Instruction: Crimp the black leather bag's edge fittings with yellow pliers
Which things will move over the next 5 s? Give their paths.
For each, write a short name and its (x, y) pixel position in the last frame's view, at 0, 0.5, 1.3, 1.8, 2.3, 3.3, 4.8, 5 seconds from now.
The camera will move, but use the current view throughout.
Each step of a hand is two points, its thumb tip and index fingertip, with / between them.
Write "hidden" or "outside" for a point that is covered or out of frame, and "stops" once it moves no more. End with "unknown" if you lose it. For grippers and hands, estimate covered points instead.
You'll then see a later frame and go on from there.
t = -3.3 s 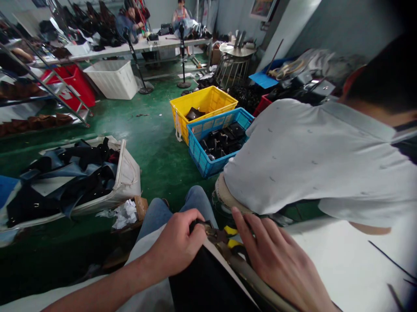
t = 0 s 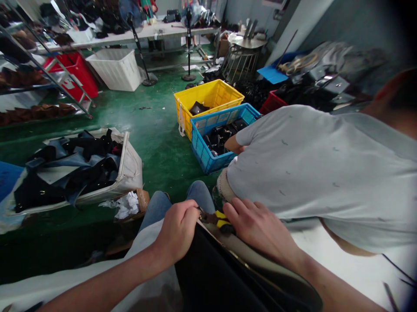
black leather bag: (228, 273) (225, 265) (215, 259) (220, 264) (228, 274) (233, 268) (223, 267) (225, 271)
yellow and black pliers: (221, 219) (221, 216) (212, 214) (220, 219) (222, 233) (218, 224) stops
left hand: (195, 208)/(194, 221) (200, 208)/(198, 223) (197, 206)/(197, 221) (203, 208)/(198, 225) (206, 213)/(202, 230) (203, 219)/(202, 231) (197, 226)/(198, 236) (197, 228)/(198, 236)
right hand: (233, 215)/(232, 218) (229, 215)/(226, 214) (223, 202)/(213, 199) (235, 216)/(222, 197) (240, 235)/(235, 229) (229, 223)/(223, 220) (226, 218)/(216, 202) (226, 219)/(218, 206)

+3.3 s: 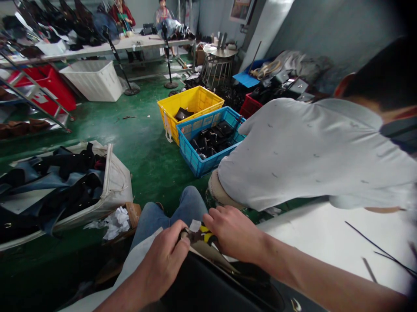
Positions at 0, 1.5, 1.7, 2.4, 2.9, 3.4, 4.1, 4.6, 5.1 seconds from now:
black leather bag: (222, 282) (213, 281) (216, 285) (214, 287) (219, 287) (224, 286) (237, 302) (224, 294) (217, 298)
yellow and black pliers: (206, 233) (204, 233) (205, 234) (202, 236) (203, 234) (201, 231) (194, 237) (198, 235) (192, 235)
left hand: (188, 232)/(189, 244) (185, 239)/(186, 251) (185, 242)/(186, 250) (183, 241)/(183, 247) (183, 241)/(183, 247) (182, 241)/(183, 247) (193, 262)/(191, 266) (184, 253)/(185, 256) (181, 256)/(183, 258)
right hand: (216, 230)/(211, 228) (214, 225)/(202, 210) (214, 226)/(205, 213) (211, 230)/(207, 224) (210, 228)/(206, 229) (207, 228)/(206, 227) (185, 228)/(187, 224) (203, 223)/(199, 219) (199, 228)/(185, 213)

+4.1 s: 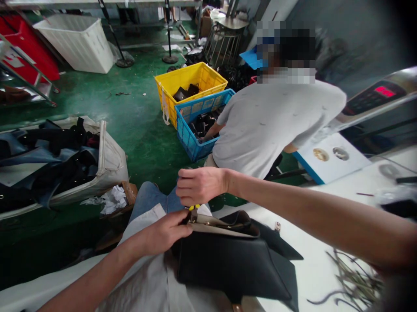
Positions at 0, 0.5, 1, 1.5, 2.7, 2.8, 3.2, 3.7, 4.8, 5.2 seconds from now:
black leather bag: (231, 257) (220, 251) (214, 254) (211, 253) (210, 249) (211, 249) (209, 250) (215, 257) (207, 256) (206, 254)
left hand: (192, 227)/(190, 231) (184, 220)/(185, 223) (182, 223)/(182, 224) (181, 223)/(185, 222) (178, 221)/(181, 221) (179, 221)/(180, 222) (179, 219)/(180, 224) (185, 225)/(184, 227) (182, 222)/(185, 222) (179, 225)/(186, 221)
right hand: (186, 199)/(187, 196) (203, 196)/(199, 193) (199, 200)/(186, 186) (207, 204)/(191, 192) (205, 209)/(201, 208) (205, 209)/(201, 208) (204, 206)/(200, 204) (206, 204)/(204, 203) (205, 207)/(193, 192) (205, 208)/(197, 199)

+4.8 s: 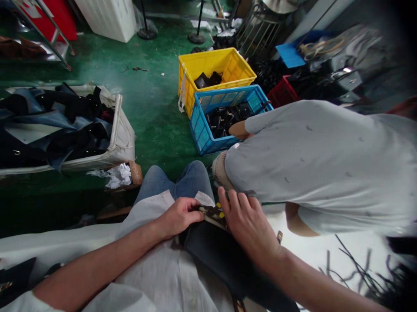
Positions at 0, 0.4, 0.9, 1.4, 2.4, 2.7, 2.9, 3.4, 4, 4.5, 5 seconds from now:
black leather bag: (233, 257) (233, 255) (231, 254) (229, 253) (226, 259) (218, 255) (218, 257) (215, 262) (214, 259) (208, 254) (206, 253)
yellow and black pliers: (220, 211) (221, 209) (220, 209) (219, 206) (226, 227) (220, 228) (221, 231) (214, 237) (218, 233) (209, 232) (207, 231)
left hand: (208, 217)/(208, 217) (205, 219)/(209, 216) (202, 219)/(205, 217) (202, 218)/(205, 216) (200, 223)/(208, 222) (195, 219)/(202, 221) (195, 220)/(204, 222) (192, 224)/(205, 222) (192, 224)/(204, 223) (191, 222)/(200, 223) (191, 223)/(201, 224)
right hand: (232, 206)/(221, 188) (230, 206)/(222, 196) (228, 207)/(222, 198) (229, 205)/(221, 195) (237, 241)/(238, 241) (235, 243)/(233, 248) (233, 249)/(233, 254) (232, 251)/(225, 251) (224, 254)/(231, 258) (219, 251)/(224, 262) (218, 252)/(221, 262)

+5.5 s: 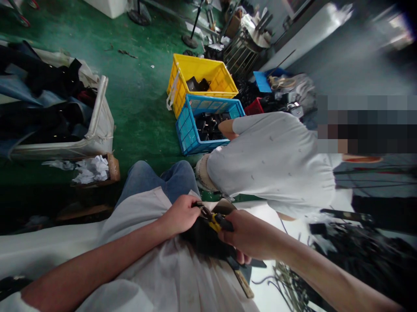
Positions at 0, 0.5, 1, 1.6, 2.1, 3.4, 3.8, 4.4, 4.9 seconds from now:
black leather bag: (216, 240) (217, 241) (218, 240) (220, 238) (216, 232) (230, 235) stops
yellow and black pliers: (215, 221) (215, 221) (216, 219) (217, 218) (213, 210) (219, 203) (216, 201) stops

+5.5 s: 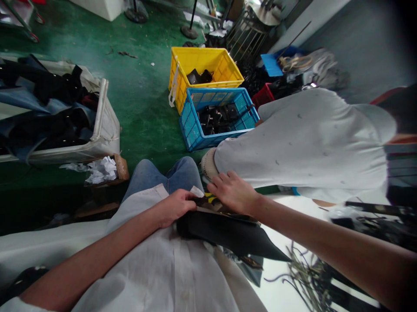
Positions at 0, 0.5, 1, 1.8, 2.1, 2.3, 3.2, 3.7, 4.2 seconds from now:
black leather bag: (226, 234) (226, 233) (233, 239) (232, 246) (233, 244) (233, 238) (227, 238) (225, 232) (221, 233)
yellow and black pliers: (210, 198) (209, 199) (216, 200) (217, 205) (218, 205) (216, 201) (214, 190) (217, 198) (213, 199)
left hand: (198, 211)/(207, 209) (197, 211)/(204, 210) (205, 211)/(205, 214) (205, 212)/(198, 216) (206, 211)/(199, 215) (208, 206)/(203, 209) (205, 209)/(206, 211) (203, 206)/(205, 209) (203, 209)/(203, 211)
right hand: (215, 190)/(214, 190) (215, 199)/(214, 195) (224, 202)/(221, 199) (227, 215)/(221, 216) (230, 216)/(224, 217) (227, 211)/(224, 211) (217, 181)/(209, 181) (230, 195)/(219, 183) (223, 196)/(220, 192)

